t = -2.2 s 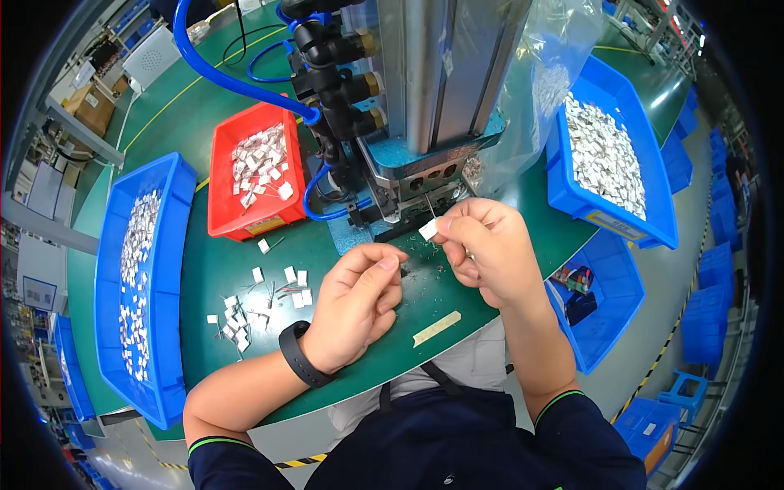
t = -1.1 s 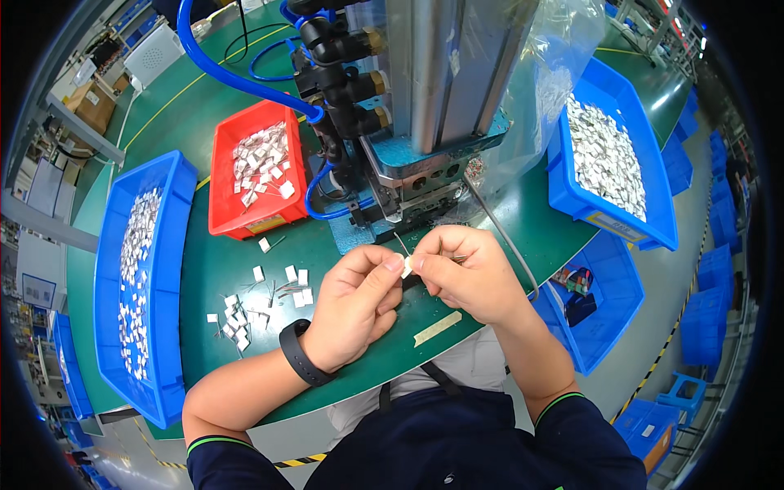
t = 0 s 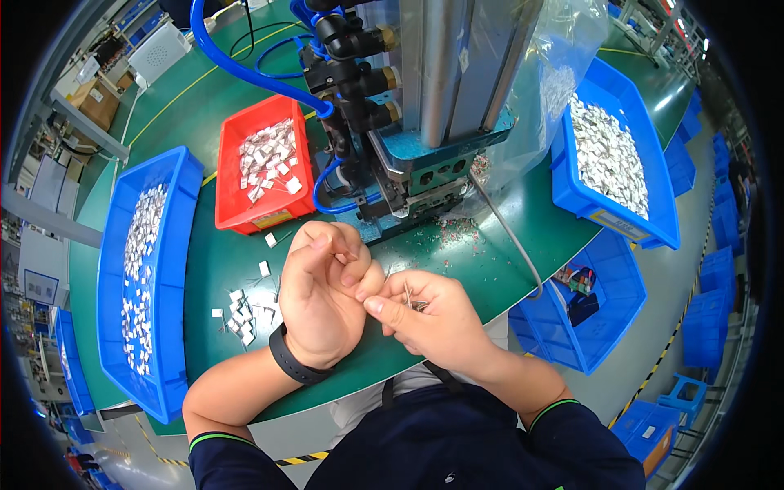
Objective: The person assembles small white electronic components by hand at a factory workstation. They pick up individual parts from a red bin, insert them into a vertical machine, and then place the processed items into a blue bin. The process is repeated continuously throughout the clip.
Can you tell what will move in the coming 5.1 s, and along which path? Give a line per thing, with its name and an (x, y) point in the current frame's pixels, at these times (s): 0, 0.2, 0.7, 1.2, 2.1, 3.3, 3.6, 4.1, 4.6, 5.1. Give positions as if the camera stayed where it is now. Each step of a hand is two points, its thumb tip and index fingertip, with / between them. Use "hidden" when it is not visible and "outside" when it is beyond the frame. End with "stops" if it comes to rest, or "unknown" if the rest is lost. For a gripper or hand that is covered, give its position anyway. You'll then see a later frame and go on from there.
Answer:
small white component with wire leads: hidden (383, 281) (436, 221) (430, 213) (507, 260) hidden hidden hidden hidden hidden
bunch of small white components: (243, 315) (243, 315) (243, 315) (243, 315) (243, 315) (243, 321) (260, 318) (256, 304) (254, 314) (272, 287)
left hand: (316, 236)/(335, 252) (324, 246)/(340, 256) (375, 261)/(378, 267) unknown
right hand: (375, 302)/(375, 308) (401, 280)/(395, 287) (451, 220)/(450, 229) (444, 214)/(446, 224) (522, 248)/(517, 253) (384, 385)/(361, 332) (271, 279)/(279, 231) (316, 257)/(304, 238) (283, 326)/(274, 246) (274, 309)/(273, 295)

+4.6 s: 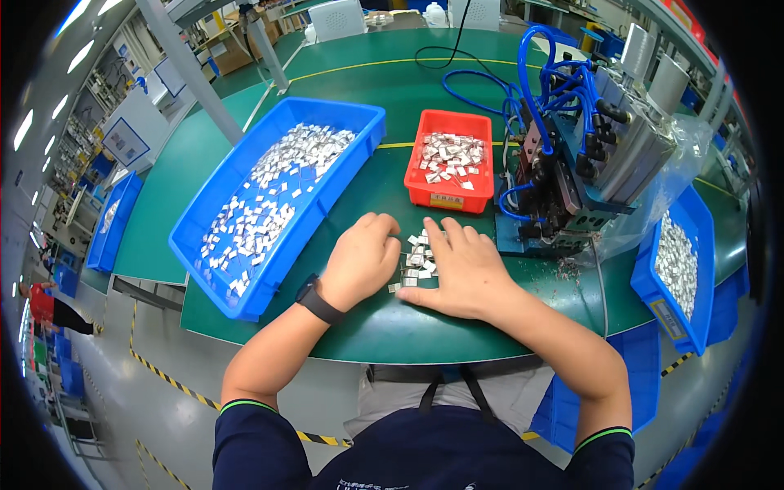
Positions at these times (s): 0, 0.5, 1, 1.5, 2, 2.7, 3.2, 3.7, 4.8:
bunch of small white components: (418, 260) (439, 248) (444, 246) (442, 242) (388, 243) (372, 236) (376, 235) (381, 252) (364, 229)
left hand: (388, 238)/(392, 231) (374, 223)/(386, 223) (380, 226)/(392, 225) (378, 204)/(399, 207) (376, 209)/(406, 214) (369, 201)/(381, 215) (369, 199)/(386, 212) (372, 197)/(401, 209) (364, 194)/(371, 208)
right hand: (413, 287)/(436, 223) (407, 272)/(416, 259) (417, 256)/(431, 252) (412, 210)/(426, 214) (397, 228)/(411, 209) (418, 263)/(429, 259) (420, 253)/(429, 255) (334, 191)/(356, 198) (404, 289)/(405, 269)

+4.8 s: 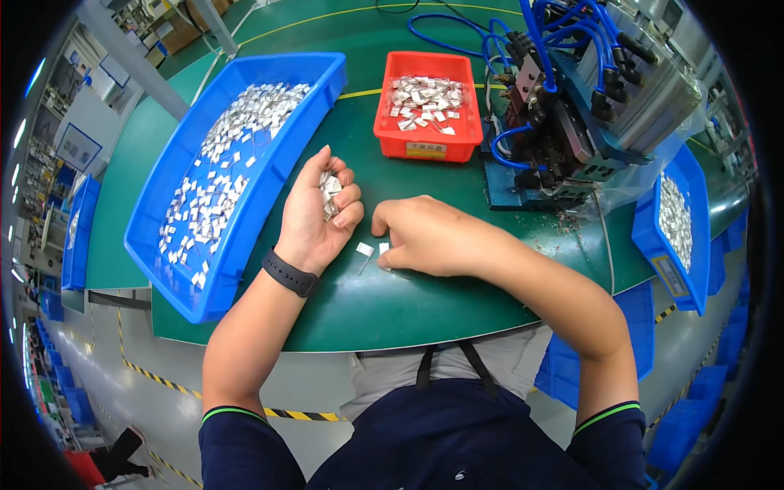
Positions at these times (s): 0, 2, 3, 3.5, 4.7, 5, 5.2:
bunch of small white components: (330, 194) (335, 194) (334, 195) (335, 194) (486, 238) (508, 243) (504, 250)
small white component with wire leads: (365, 249) (389, 276) (376, 285) (379, 292) (532, 253) (570, 240) (561, 242)
small white component with wire leads: (385, 249) (390, 265) (381, 276) hidden hidden hidden hidden
left hand: (326, 151)/(336, 167) (334, 156)/(346, 165) (332, 156)/(343, 168) (333, 155)/(343, 167) (499, 188)/(517, 214) (527, 203)/(529, 224) (526, 215)/(528, 233)
right hand: (385, 259)/(384, 234) (404, 276)/(400, 257) (392, 293)/(390, 269) (397, 294)/(398, 274) (524, 215)/(528, 197) (570, 247)/(581, 238) (561, 252)/(570, 247)

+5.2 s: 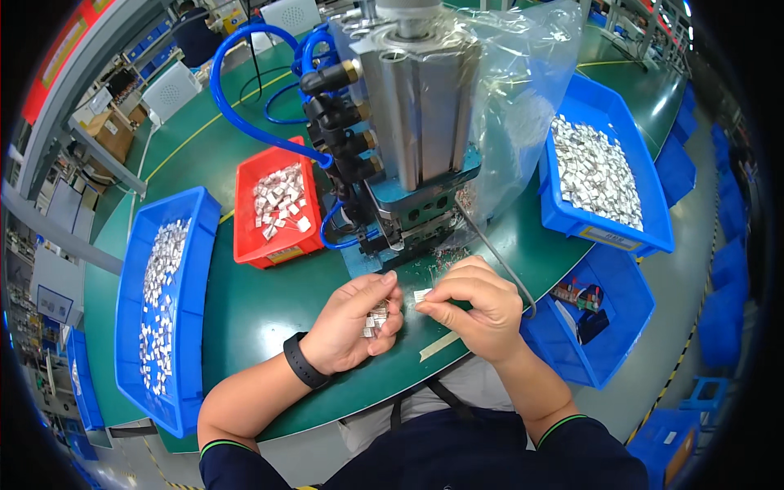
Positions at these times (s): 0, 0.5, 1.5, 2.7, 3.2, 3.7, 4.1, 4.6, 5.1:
small white component with wire leads: (421, 295) (424, 304) (424, 283) (430, 275) (437, 242) (437, 239) (414, 283) (413, 280) hidden
left hand: (387, 277)/(395, 294) (388, 285)/(399, 285) (401, 289)/(409, 279) (385, 274)/(399, 290) (389, 280)/(404, 292) (389, 279)/(405, 291) (395, 284)/(407, 283) (381, 272)/(397, 278) (380, 271)/(402, 282)
right hand: (424, 305)/(432, 297) (444, 284)/(454, 280) (428, 289)/(425, 273) (430, 268)/(438, 282) (442, 231)/(447, 250) (442, 230)/(446, 248) (419, 282)/(423, 288) (412, 283)/(412, 289) (391, 299)/(396, 297)

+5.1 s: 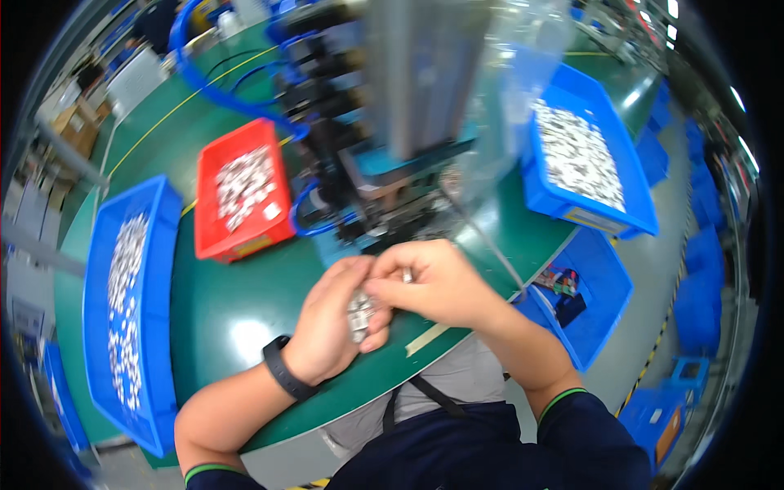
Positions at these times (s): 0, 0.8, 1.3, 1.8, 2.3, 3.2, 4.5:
small white component with wire leads: hidden (373, 271) (369, 278) (400, 286) (388, 270) (419, 225) (396, 272)
left hand: (356, 261)/(380, 272) (359, 269)/(367, 274) (355, 260)/(374, 278) (379, 281)/(392, 285) (368, 274)/(373, 271) stops
right hand: (370, 291)/(374, 288) (375, 293)/(383, 280) (379, 267)/(372, 257) (393, 255)/(388, 261) (389, 274)/(391, 286) (422, 219)/(425, 237) (390, 279)/(395, 283)

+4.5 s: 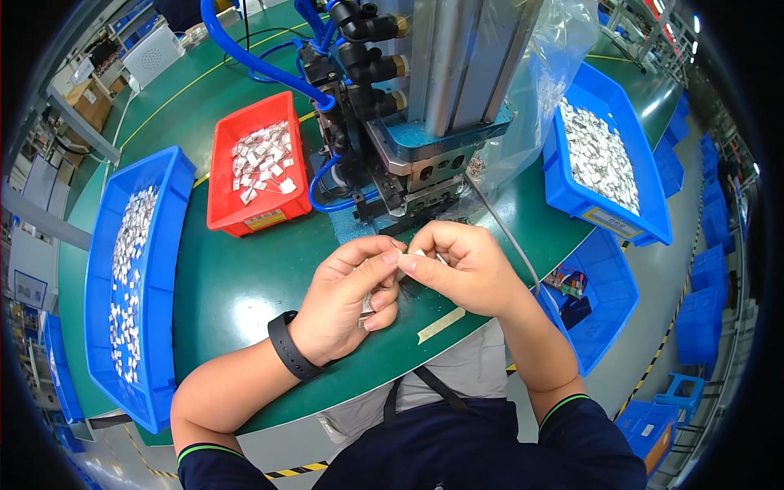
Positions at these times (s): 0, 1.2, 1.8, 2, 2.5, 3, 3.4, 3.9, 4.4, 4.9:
small white component with wire leads: (416, 255) (419, 263) (438, 259) (440, 266) hidden hidden hidden hidden hidden hidden
small white component with wire leads: hidden hidden (400, 277) (400, 283) (435, 220) (429, 208) (415, 242) hidden hidden hidden
small white component with wire leads: hidden hidden hidden hidden hidden (384, 252) (384, 251) (383, 250) (382, 249) (411, 264)
left hand: (388, 252)/(398, 250) (368, 235)/(401, 251) (392, 256)/(393, 265) (391, 256)/(393, 267) (380, 260)/(401, 252) (384, 263)/(396, 241) (390, 257)/(401, 261) (383, 256)/(401, 255) (380, 251)/(389, 243) (397, 259)/(399, 263)
right hand: (410, 261)/(414, 267) (389, 279)/(390, 267) (407, 268)/(411, 270) (407, 276)/(410, 275) (448, 213)/(448, 229) (442, 200)/(444, 217) (429, 234)/(429, 243) (412, 244)/(419, 244) (420, 255)/(416, 248) (415, 237)/(411, 246)

